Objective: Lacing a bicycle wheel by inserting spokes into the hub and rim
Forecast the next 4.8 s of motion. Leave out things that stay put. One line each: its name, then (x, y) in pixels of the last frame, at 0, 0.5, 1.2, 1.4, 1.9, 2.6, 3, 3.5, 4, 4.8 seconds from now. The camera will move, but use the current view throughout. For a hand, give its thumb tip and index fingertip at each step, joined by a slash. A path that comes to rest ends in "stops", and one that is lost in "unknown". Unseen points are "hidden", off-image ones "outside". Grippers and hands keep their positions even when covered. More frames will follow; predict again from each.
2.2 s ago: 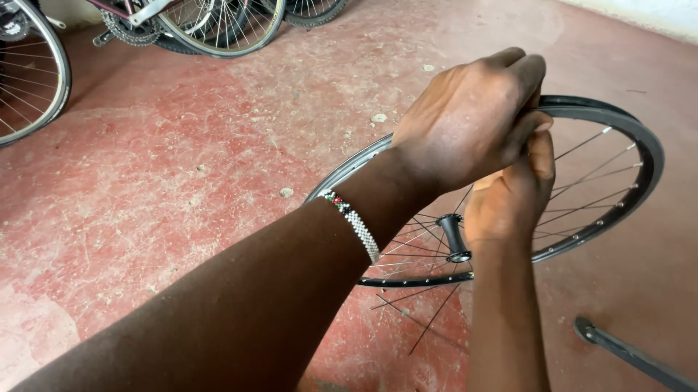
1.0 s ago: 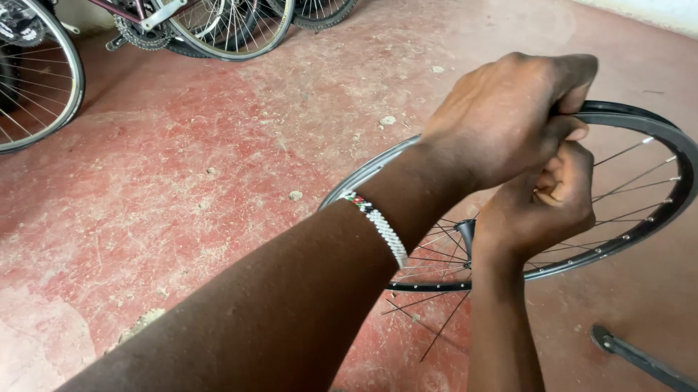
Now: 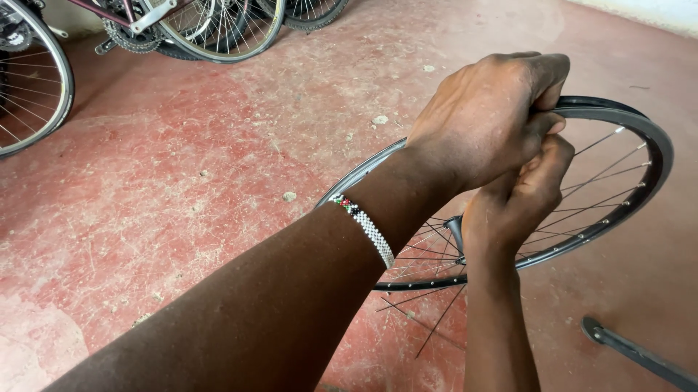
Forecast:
black bicycle wheel with spokes and hub: (480, 209) (479, 213) (485, 233) (483, 231) (478, 226) (485, 224) (487, 232) (481, 224) (475, 213) (475, 211)
left hand: (547, 124)/(529, 114) (553, 123)/(536, 101) (521, 164)/(499, 136) (497, 200)/(531, 122) (495, 156)/(477, 124) (550, 149)/(512, 120) (507, 200)/(536, 152) (519, 158)/(503, 121) (550, 159)/(509, 119) (516, 167)/(521, 131)
right hand: (519, 141)/(528, 133) (530, 129)/(531, 149) (503, 173)/(504, 170) (497, 152)/(514, 159) (476, 172)/(495, 181) (490, 152)/(495, 188) (503, 172)/(523, 177) (496, 155)/(506, 173) (516, 151)/(512, 184) (494, 160)/(511, 169)

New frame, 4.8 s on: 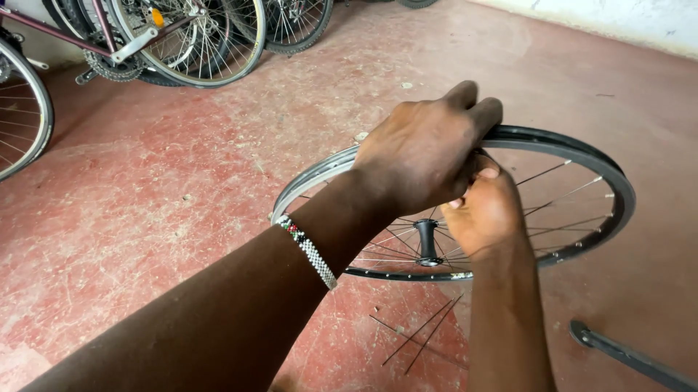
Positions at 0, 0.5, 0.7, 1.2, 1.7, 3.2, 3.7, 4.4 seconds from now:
black bicycle wheel with spokes and hub: (445, 216) (435, 209) (439, 208) (442, 210) (437, 219) (449, 227) (456, 230) (444, 225)
left hand: (477, 171)/(478, 135) (480, 147)/(469, 117) (458, 153)/(487, 143) (479, 151)/(493, 147) (478, 163)/(494, 127) (494, 166)/(479, 141) (501, 181)/(517, 140) (461, 179)/(483, 136)
right hand: (461, 165)/(476, 172) (431, 156)/(440, 151) (459, 157)/(465, 153) (480, 157)/(493, 171) (449, 161)/(472, 176) (484, 164)/(459, 171) (479, 177)/(472, 189) (480, 168)/(501, 182)

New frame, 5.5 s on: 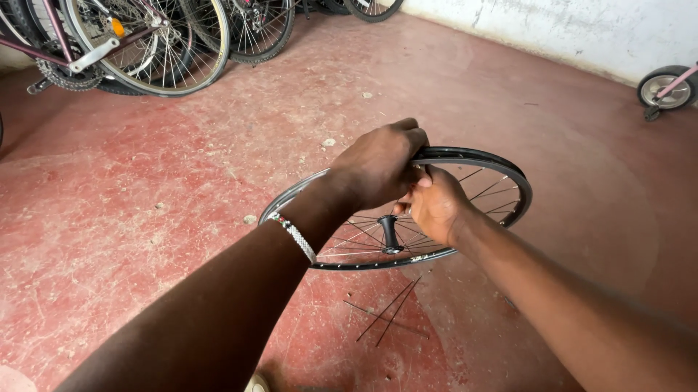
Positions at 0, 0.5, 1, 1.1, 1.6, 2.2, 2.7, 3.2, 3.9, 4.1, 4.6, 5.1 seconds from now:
black bicycle wheel with spokes and hub: (393, 218) (387, 213) (392, 218) (391, 216) (387, 213) (387, 216) (387, 220) (385, 238) (376, 229) (377, 223) (377, 218) (381, 215)
left hand: (409, 183)/(416, 157) (403, 165)/(404, 130) (409, 178)/(413, 157) (411, 176)/(414, 155) (414, 164)/(402, 140) (402, 177)/(406, 151) (405, 168)/(401, 149) (374, 190)/(383, 181) (375, 179)/(384, 164) (377, 174)/(385, 156) (375, 165)/(385, 153) (389, 158)/(401, 146)
right hand: (409, 178)/(421, 181) (407, 167)/(400, 167) (404, 183)/(415, 186) (408, 181)/(422, 183) (397, 169)/(389, 164) (394, 181)/(408, 182) (405, 164)/(401, 162) (397, 191)/(384, 196) (389, 181)/(380, 179) (384, 178)/(376, 177) (383, 172)/(390, 164) (395, 167)/(401, 153)

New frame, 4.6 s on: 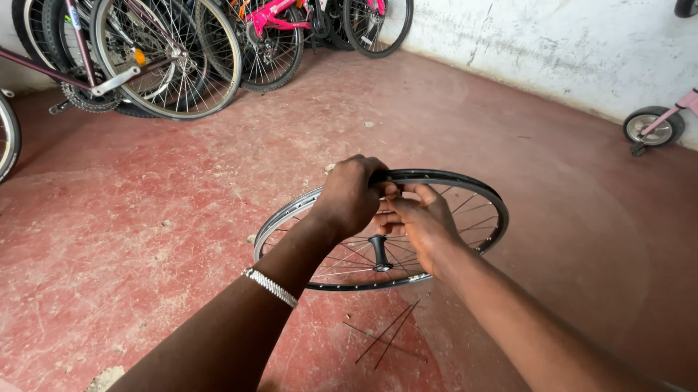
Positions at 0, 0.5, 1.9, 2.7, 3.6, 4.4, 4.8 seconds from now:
black bicycle wheel with spokes and hub: (381, 237) (385, 235) (385, 236) (389, 235) (396, 236) stops
small metal spoke wrench: hidden hidden hidden hidden (417, 195) (414, 202) (421, 212)
left hand: (380, 189)/(389, 178) (393, 183)/(404, 172) (387, 186)/(391, 174) (397, 186)/(390, 175) (405, 195)/(415, 173) (406, 191)/(415, 173) (410, 195)/(419, 180)
right hand: (387, 195)/(394, 189) (397, 192)/(404, 179) (403, 178)/(404, 174) (403, 184)/(397, 186) (412, 201)/(405, 186) (416, 187)/(415, 189) (416, 192)/(415, 195)

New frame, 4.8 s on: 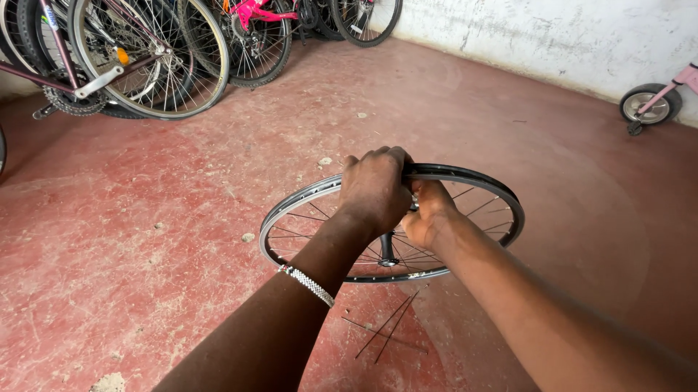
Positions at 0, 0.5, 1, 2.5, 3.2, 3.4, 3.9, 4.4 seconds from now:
left hand: (399, 187)/(408, 171) (397, 191)/(401, 174) (387, 175)/(391, 146) (396, 170)/(404, 157) (399, 171)/(412, 158) (397, 169)/(409, 158) (396, 171)/(407, 158) (396, 169)/(408, 153)
right hand: (407, 184)/(406, 187) (416, 192)/(409, 194) (397, 182)/(400, 173) (395, 174)/(397, 161) (397, 174)/(399, 167) (399, 176)/(398, 169) (400, 174)/(399, 171) (399, 173)/(397, 165)

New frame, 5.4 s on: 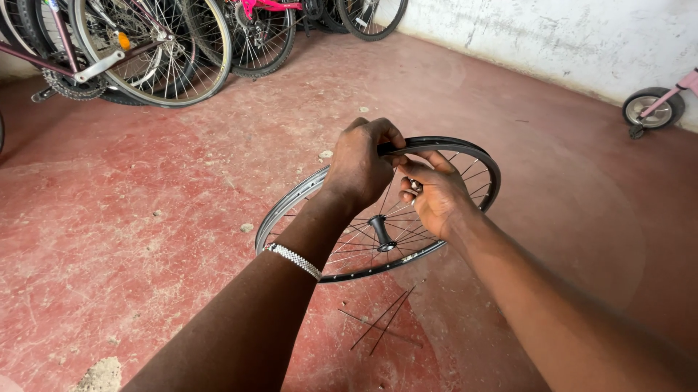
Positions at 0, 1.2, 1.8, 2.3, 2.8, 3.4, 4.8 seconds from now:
left hand: (396, 160)/(400, 148) (391, 159)/(393, 148) (393, 160)/(399, 152) (391, 158)/(398, 149) (395, 163)/(400, 152) (399, 162)/(402, 151) (428, 177)/(433, 170)
right hand: (397, 161)/(401, 150) (397, 163)/(397, 160) (397, 164)/(398, 158) (392, 158)/(396, 151) (394, 162)/(398, 153) (399, 164)/(397, 161) (422, 176)/(425, 191)

